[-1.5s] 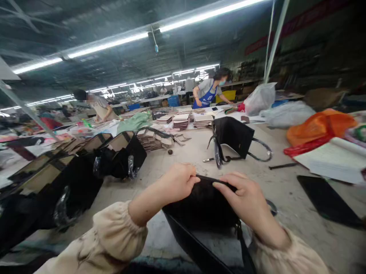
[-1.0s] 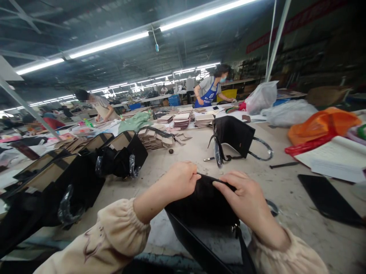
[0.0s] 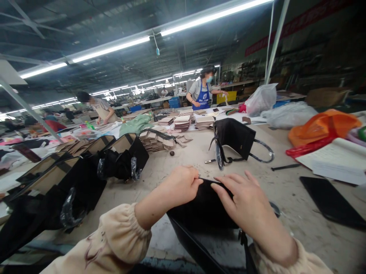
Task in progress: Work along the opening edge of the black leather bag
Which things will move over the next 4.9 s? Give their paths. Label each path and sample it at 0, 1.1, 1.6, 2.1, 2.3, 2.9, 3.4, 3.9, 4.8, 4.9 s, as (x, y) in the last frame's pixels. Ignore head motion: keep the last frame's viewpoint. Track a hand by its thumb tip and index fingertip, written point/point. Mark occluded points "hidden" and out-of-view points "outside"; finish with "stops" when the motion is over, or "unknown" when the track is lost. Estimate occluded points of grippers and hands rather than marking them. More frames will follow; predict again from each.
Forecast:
black leather bag: (207, 225) (220, 228) (231, 229) (228, 224) (228, 224) (228, 228) (226, 228) (222, 228) (222, 233) (221, 242)
left hand: (201, 180)/(195, 186) (207, 188)/(210, 188) (214, 187)/(212, 190) (213, 176)/(211, 178) (214, 174)/(212, 177) (215, 173)/(212, 175) (215, 173)/(211, 176) (213, 176)/(210, 179) (213, 176)/(210, 179) (211, 179)/(209, 182)
right hand: (215, 186)/(212, 181) (236, 190)/(237, 199) (242, 188)/(244, 195) (243, 186)/(243, 194) (243, 186)/(244, 194) (242, 186)/(244, 194) (234, 187)/(235, 183) (225, 181)/(227, 189) (239, 197)/(239, 198) (237, 202)/(239, 207)

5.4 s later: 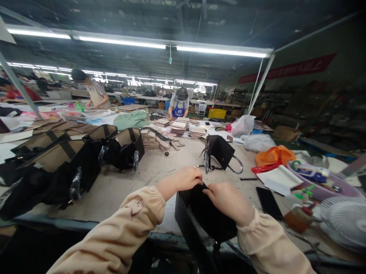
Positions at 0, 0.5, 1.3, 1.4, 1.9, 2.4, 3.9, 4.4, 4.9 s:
black leather bag: (205, 221) (204, 216) (206, 217) (207, 216) (206, 217) (207, 217) (204, 216) (204, 214) (202, 219)
left hand: (202, 183)/(202, 183) (195, 185)/(193, 175) (196, 183)/(193, 184) (192, 182)/(192, 184) (200, 178)/(196, 179) (200, 175)/(196, 178) (198, 175)/(195, 177) (190, 189)/(190, 163) (187, 181)/(198, 171)
right hand: (206, 190)/(212, 197) (207, 187)/(213, 196) (208, 186)/(215, 195) (209, 186)/(215, 195) (209, 185)/(215, 194) (209, 184)/(216, 193) (200, 178)/(206, 184) (201, 176)/(205, 183) (207, 182)/(208, 191)

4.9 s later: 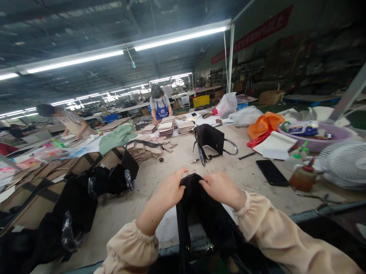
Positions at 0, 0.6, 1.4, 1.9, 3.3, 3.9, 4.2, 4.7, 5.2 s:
black leather bag: (207, 221) (208, 220) (205, 222) (207, 219) (207, 219) (206, 216) (201, 211) (197, 212) (198, 212)
left hand: (180, 186)/(189, 171) (184, 184)/(188, 181) (192, 179)/(191, 182) (193, 178)/(191, 182) (190, 176)/(190, 177) (192, 188)/(192, 175) (177, 191)/(179, 173) (174, 188)/(177, 178) (175, 191)/(177, 193)
right hand: (201, 180)/(206, 187) (201, 179)/(207, 186) (200, 180)/(206, 187) (201, 180)/(207, 188) (196, 175)/(201, 182) (199, 174)/(204, 180) (197, 175)/(203, 182) stops

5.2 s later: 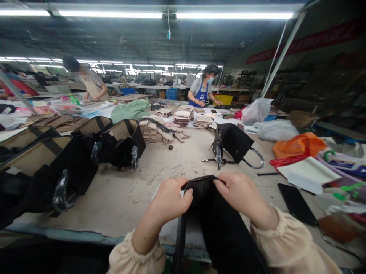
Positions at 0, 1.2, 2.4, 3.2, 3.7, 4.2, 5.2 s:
right hand: (217, 179)/(224, 189) (217, 182)/(220, 184) (207, 184)/(206, 185) (204, 183)/(207, 186) (203, 180)/(205, 184) (203, 178)/(206, 183) (203, 177)/(206, 182)

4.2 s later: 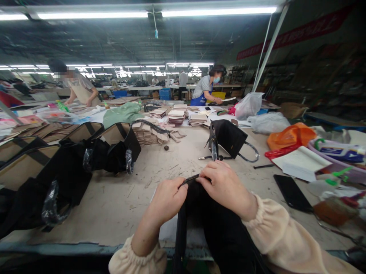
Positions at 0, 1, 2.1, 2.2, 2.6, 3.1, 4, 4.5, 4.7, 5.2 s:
black leather bag: (213, 228) (208, 225) (210, 224) (211, 225) (214, 225) (219, 225) stops
small red-handled awl: hidden hidden (229, 190) (231, 191) (235, 193) (240, 193) (237, 193) stops
left hand: (185, 185)/(182, 195) (186, 186)/(186, 192) (194, 182)/(185, 185) (196, 181)/(186, 184) (203, 186)/(199, 185) (201, 178)/(191, 186) (206, 176)/(199, 183) (209, 178)/(205, 176) (211, 175)/(203, 179) (209, 165)/(203, 178)
right hand: (199, 177)/(202, 182) (198, 175)/(202, 180) (221, 187)/(215, 180) (222, 187)/(215, 182) (226, 188)/(220, 182) (233, 191)/(224, 187) (231, 190)/(224, 192) (230, 189)/(221, 185) (229, 189)/(220, 185) (230, 189)/(224, 192)

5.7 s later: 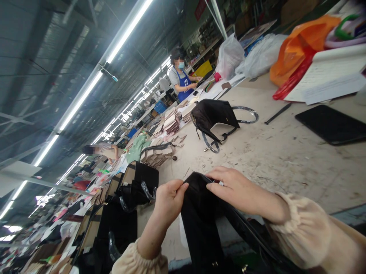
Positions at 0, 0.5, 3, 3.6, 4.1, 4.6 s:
black leather bag: (213, 226) (213, 227) (219, 245) (210, 230) (196, 220) (197, 242)
small red-handled awl: (220, 183) (219, 184) hidden hidden (263, 261) hidden
left hand: (186, 183)/(178, 197) (191, 180)/(182, 192) (168, 223)/(179, 212) (211, 253)/(185, 217) (189, 223)/(181, 199) (186, 227)/(182, 206)
right hand: (210, 183)/(204, 185) (209, 184)/(203, 185) outside/(242, 245) (222, 271)/(223, 244) (234, 261)/(235, 243) (182, 228)/(180, 219)

